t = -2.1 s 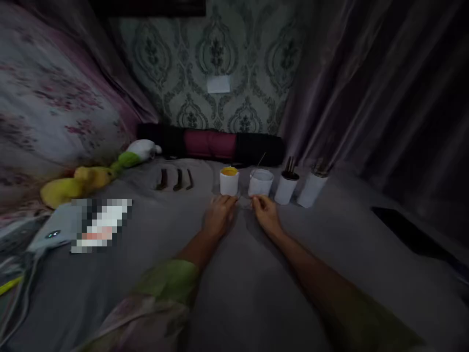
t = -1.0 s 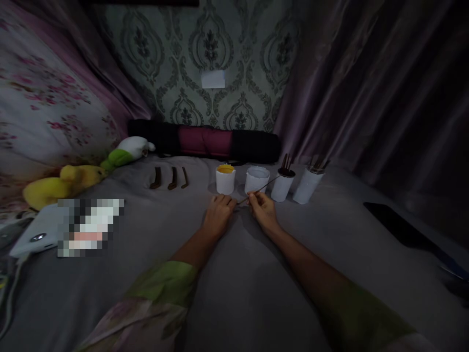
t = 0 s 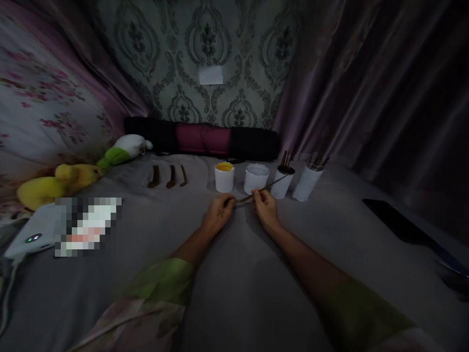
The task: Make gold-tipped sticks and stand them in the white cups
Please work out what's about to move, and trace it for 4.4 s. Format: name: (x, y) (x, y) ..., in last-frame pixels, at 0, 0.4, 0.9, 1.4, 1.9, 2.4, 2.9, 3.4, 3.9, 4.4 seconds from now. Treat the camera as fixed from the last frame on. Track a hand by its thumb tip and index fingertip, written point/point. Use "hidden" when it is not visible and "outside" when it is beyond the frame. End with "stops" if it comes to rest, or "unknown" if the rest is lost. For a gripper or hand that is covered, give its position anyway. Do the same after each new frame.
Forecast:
thin gold stick: (262, 190) (264, 191) (265, 188) (262, 190) (261, 192) (261, 194) (263, 193) (266, 194) (272, 190) (303, 168)
left hand: (233, 200)/(236, 198) (238, 199)/(240, 201) (241, 204)/(246, 205) (244, 208)/(248, 209) (243, 209)/(247, 209) (243, 209)/(247, 209) (243, 209)/(246, 210) (243, 208)/(245, 208) (239, 206)/(243, 205) (235, 204)/(239, 201)
right hand: (257, 192)/(252, 192) (260, 191)/(254, 192) (260, 190)/(253, 193) (259, 191)/(252, 195) (263, 189)/(255, 191) (279, 176)/(270, 180) (287, 170)/(281, 177) (290, 174)/(286, 180) (302, 168)/(298, 175) (342, 145)/(336, 152)

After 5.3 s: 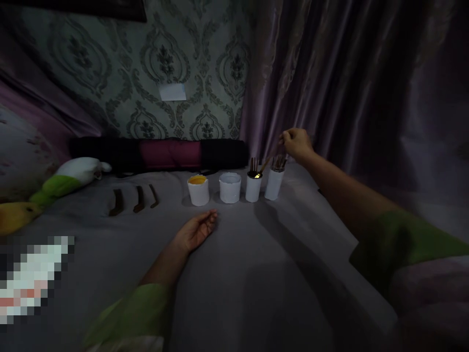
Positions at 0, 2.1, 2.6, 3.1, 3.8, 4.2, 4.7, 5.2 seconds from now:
thin gold stick: (268, 161) hidden (259, 166) (260, 166) hidden hidden hidden hidden

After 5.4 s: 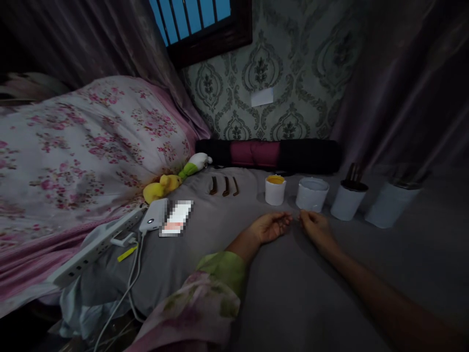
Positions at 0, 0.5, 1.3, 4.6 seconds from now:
left hand: (284, 215)/(290, 215) (269, 205)/(270, 205) (239, 195)/(239, 194) unknown

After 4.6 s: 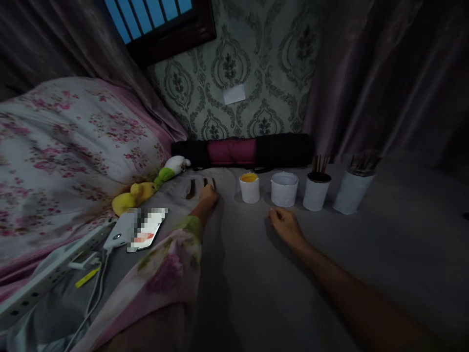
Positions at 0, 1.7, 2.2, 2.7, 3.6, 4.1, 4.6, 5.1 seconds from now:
thin gold stick: hidden (220, 188) (224, 192) (229, 195) (236, 200) (234, 199) (234, 187) (246, 186)

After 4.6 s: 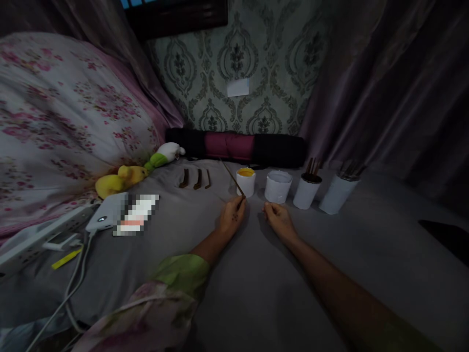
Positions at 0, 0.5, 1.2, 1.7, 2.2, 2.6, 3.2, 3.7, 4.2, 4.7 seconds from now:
thin gold stick: (233, 179) (245, 179) (266, 174) (273, 196) (277, 196) (279, 197) (280, 197) (277, 198) stops
left hand: (247, 202)/(251, 200) (249, 203)/(254, 201) (250, 208)/(255, 201) (253, 211)/(256, 206) (251, 211)/(255, 206) (250, 206)/(254, 203) (254, 205)/(257, 207) (259, 210)/(263, 213) (258, 210)/(260, 214) (257, 210)/(259, 214)
right hand: (266, 203)/(262, 212) (268, 201)/(263, 207) (267, 201)/(263, 199) (267, 200)/(262, 199) (267, 200)/(263, 201) (271, 200)/(266, 199) (271, 201)/(265, 201) (269, 201)/(264, 202) (270, 201)/(265, 202) (290, 186)/(285, 190)

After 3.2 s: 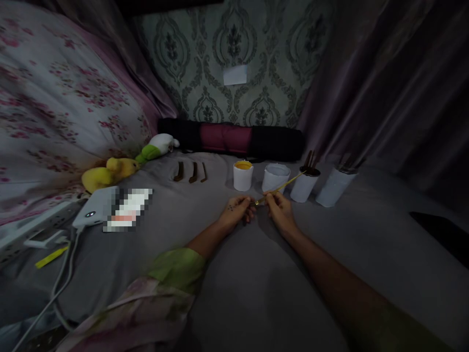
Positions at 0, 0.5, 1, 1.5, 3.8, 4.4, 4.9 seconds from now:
thin gold stick: (278, 190) (275, 191) (275, 189) (275, 191) (338, 152) (330, 152) (318, 157)
left hand: (251, 198)/(255, 201) (257, 203)/(261, 207) (255, 203)/(258, 208) (254, 203)/(257, 207) (242, 197)/(246, 196) stops
right hand: (269, 194)/(263, 194) (268, 195)/(261, 196) (268, 194)/(263, 195) (289, 179)/(284, 182) (384, 115)/(372, 124) (350, 130)/(342, 138) (329, 141)/(323, 146)

